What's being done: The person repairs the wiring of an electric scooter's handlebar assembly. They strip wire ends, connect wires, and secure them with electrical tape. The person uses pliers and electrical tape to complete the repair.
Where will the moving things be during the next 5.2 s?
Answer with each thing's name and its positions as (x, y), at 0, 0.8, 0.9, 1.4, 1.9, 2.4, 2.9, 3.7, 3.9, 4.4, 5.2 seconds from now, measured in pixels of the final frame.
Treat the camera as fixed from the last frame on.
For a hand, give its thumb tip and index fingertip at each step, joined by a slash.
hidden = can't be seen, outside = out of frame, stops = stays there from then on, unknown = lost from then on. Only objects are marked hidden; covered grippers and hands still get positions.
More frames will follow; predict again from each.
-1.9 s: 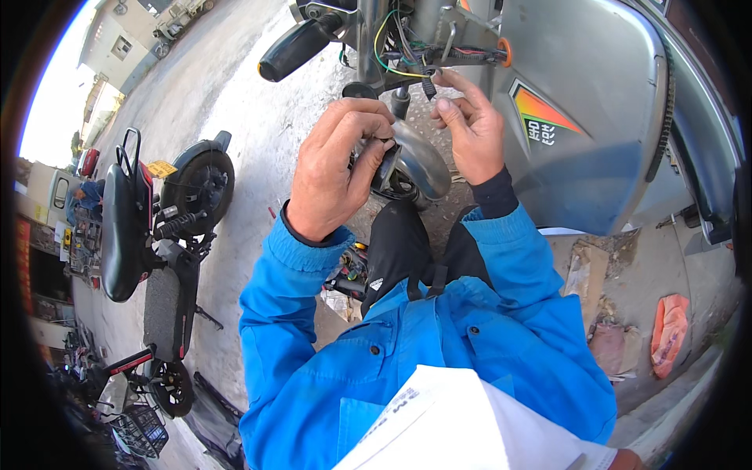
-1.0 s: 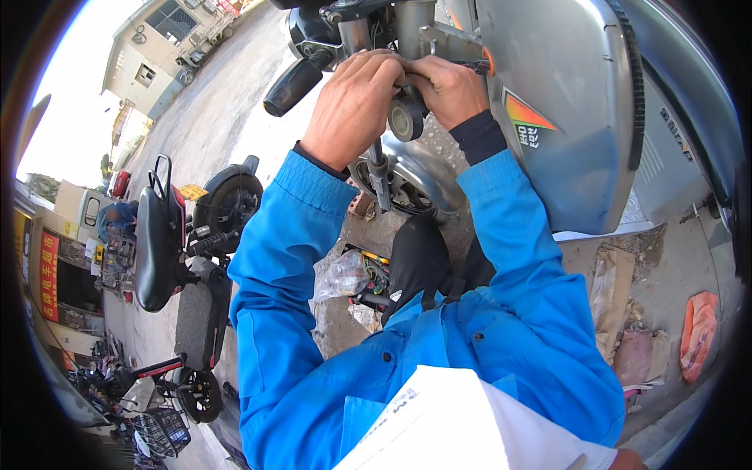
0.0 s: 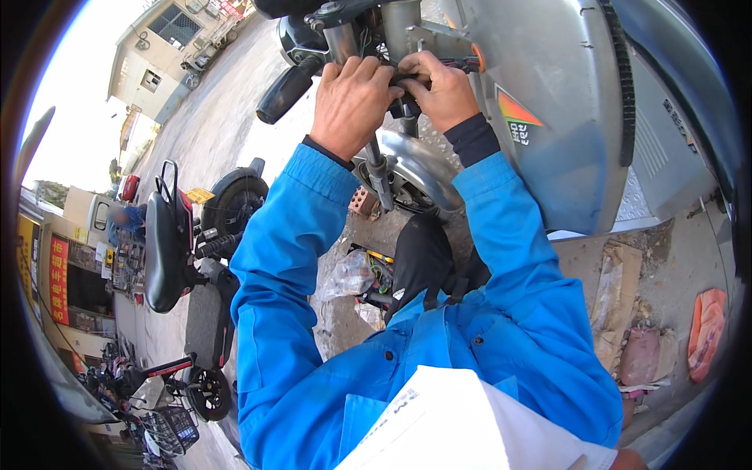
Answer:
roll of black electrical tape: (403, 106) (393, 93) (393, 88) (389, 62) (390, 52) (392, 48) (385, 97) hidden hidden hidden (383, 55)
left hand: (390, 91)/(387, 75) (389, 105)/(384, 71) (389, 105)/(385, 70) (385, 84)/(380, 63) (399, 69)/(380, 34) (393, 76)/(378, 25) (383, 109)/(387, 76) (379, 86)/(379, 74) (380, 78)/(379, 67) (388, 88)/(379, 73) (390, 88)/(378, 76)

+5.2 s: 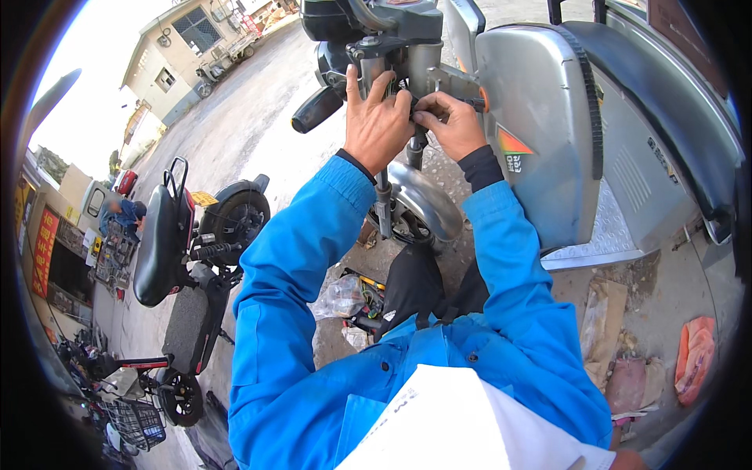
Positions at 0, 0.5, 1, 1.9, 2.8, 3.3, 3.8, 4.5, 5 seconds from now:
roll of black electrical tape: (403, 89) (412, 89) (403, 104) (398, 127) (419, 85) (412, 79) (400, 118) (399, 117) (409, 99)
left hand: (406, 120)/(397, 107) (419, 104)/(400, 81) (400, 133)/(398, 85) (389, 126)/(396, 101) (404, 105)/(405, 81) (417, 95)/(407, 85) (407, 131)/(390, 126) (396, 108)/(386, 103) (403, 111)/(385, 103)
right hand: (414, 114)/(416, 107) (411, 116)/(421, 110) (417, 106)/(417, 100) (414, 113)/(419, 110) (414, 106)/(426, 98) (417, 103)/(425, 97) (418, 103)/(417, 95) (410, 108)/(419, 102) (416, 94)/(414, 97)

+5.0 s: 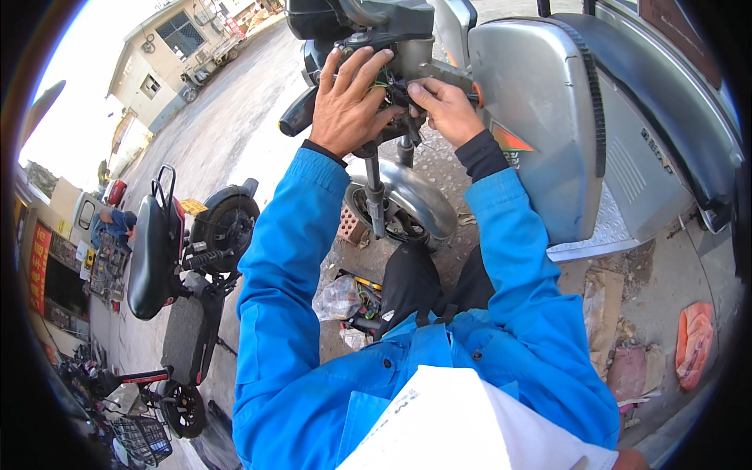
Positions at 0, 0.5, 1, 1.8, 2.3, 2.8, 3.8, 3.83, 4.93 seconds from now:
roll of black electrical tape: (399, 96) (403, 88) (412, 88) (402, 141) (402, 121) (403, 99) (409, 87) stops
left hand: (394, 109)/(376, 101) (378, 97)/(386, 89) (377, 90)/(389, 80) (397, 137)/(391, 106) (396, 113)/(398, 97) (390, 96)/(396, 81) (405, 98)/(405, 73) (405, 96)/(404, 74) (405, 88)/(386, 79)
right hand: (407, 91)/(405, 95) (397, 93)/(402, 89) (414, 81)/(415, 70) (412, 126)/(405, 109) (414, 108)/(417, 99) (417, 106)/(422, 98) (409, 109)/(413, 100) stops

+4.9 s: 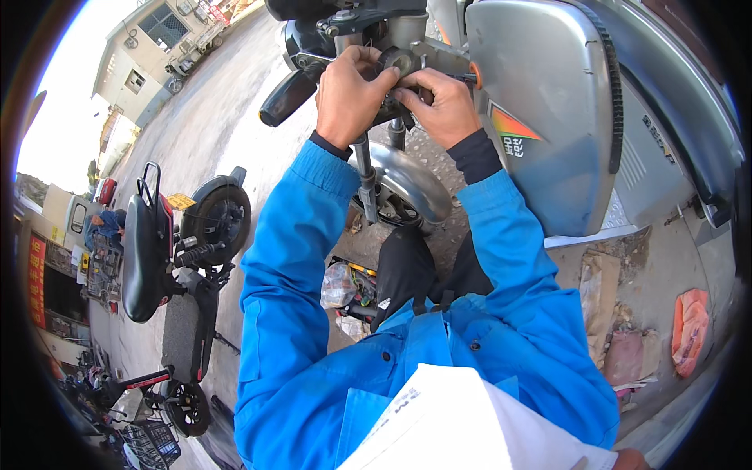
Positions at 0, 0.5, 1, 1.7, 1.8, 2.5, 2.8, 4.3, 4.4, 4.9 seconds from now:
roll of black electrical tape: (397, 63) (373, 60) (378, 100) (396, 100) (393, 99) hidden hidden (384, 99) stops
left hand: (396, 69)/(375, 59) (383, 58)/(358, 70) (380, 111)/(374, 86) (379, 100)/(391, 71) (384, 93)/(394, 66) (371, 78)/(380, 62) (379, 80)/(380, 57) (382, 114)/(375, 76) (385, 116)/(380, 80) (384, 96)/(386, 70)
right hand: (399, 93)/(402, 84) (397, 87)/(400, 79) (398, 84)/(396, 77) (400, 83)/(402, 79) (396, 94)/(403, 81) (393, 107)/(410, 84) (391, 91)/(413, 80) (400, 71)/(404, 69) (401, 72)/(405, 71) (393, 77)/(401, 76)

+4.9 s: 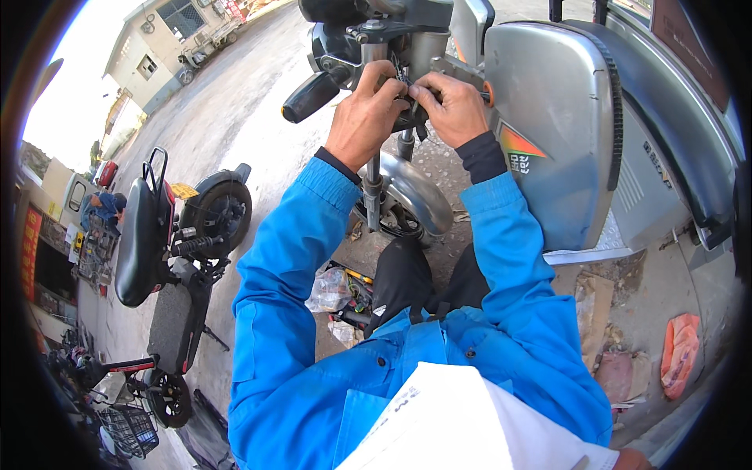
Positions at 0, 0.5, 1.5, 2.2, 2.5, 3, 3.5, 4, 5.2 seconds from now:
roll of black electrical tape: (403, 112) (408, 100) (418, 77) (404, 69) (388, 69) (400, 110) (394, 103) hidden (400, 73)
left hand: (401, 106)/(406, 81) (401, 83)/(399, 69) (399, 99)/(400, 79) (405, 80)/(391, 60) (390, 67)/(374, 68) (399, 120)/(398, 93) (397, 99)/(396, 76) (398, 81)/(394, 71) (391, 95)/(393, 80)
right hand: (412, 88)/(418, 88) (411, 86)/(423, 87) (404, 97)/(409, 78) (416, 98)/(418, 83) (418, 89)/(417, 79) (420, 84)/(420, 81) (421, 83)/(423, 79) (417, 87)/(417, 80) (401, 71)/(405, 67)

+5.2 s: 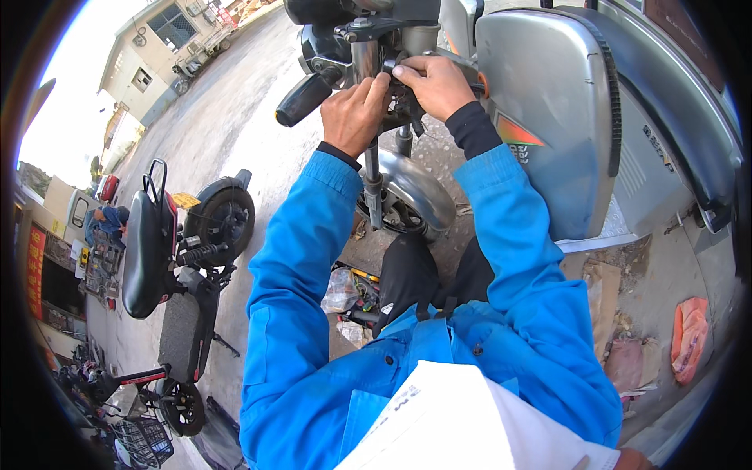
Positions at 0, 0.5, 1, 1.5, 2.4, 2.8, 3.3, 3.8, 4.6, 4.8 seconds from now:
roll of black electrical tape: (392, 69) (400, 59) (384, 63) (358, 90) (362, 137) (376, 156) hidden hidden hidden hidden
left hand: (385, 92)/(386, 77) (396, 84)/(379, 65) (380, 70)/(365, 52) (361, 90)/(353, 76) (364, 147)/(349, 124) (387, 158)/(383, 142) (394, 116)/(390, 121) (399, 123)/(394, 119) stops
right hand: (394, 68)/(398, 64) (400, 90)/(397, 53) (402, 89)/(400, 64) (412, 84)/(406, 72) (404, 114)/(405, 102) (387, 129)/(396, 121) (392, 141)/(403, 130) (402, 137)/(407, 136) (408, 126)/(402, 130) (415, 120)/(402, 126)

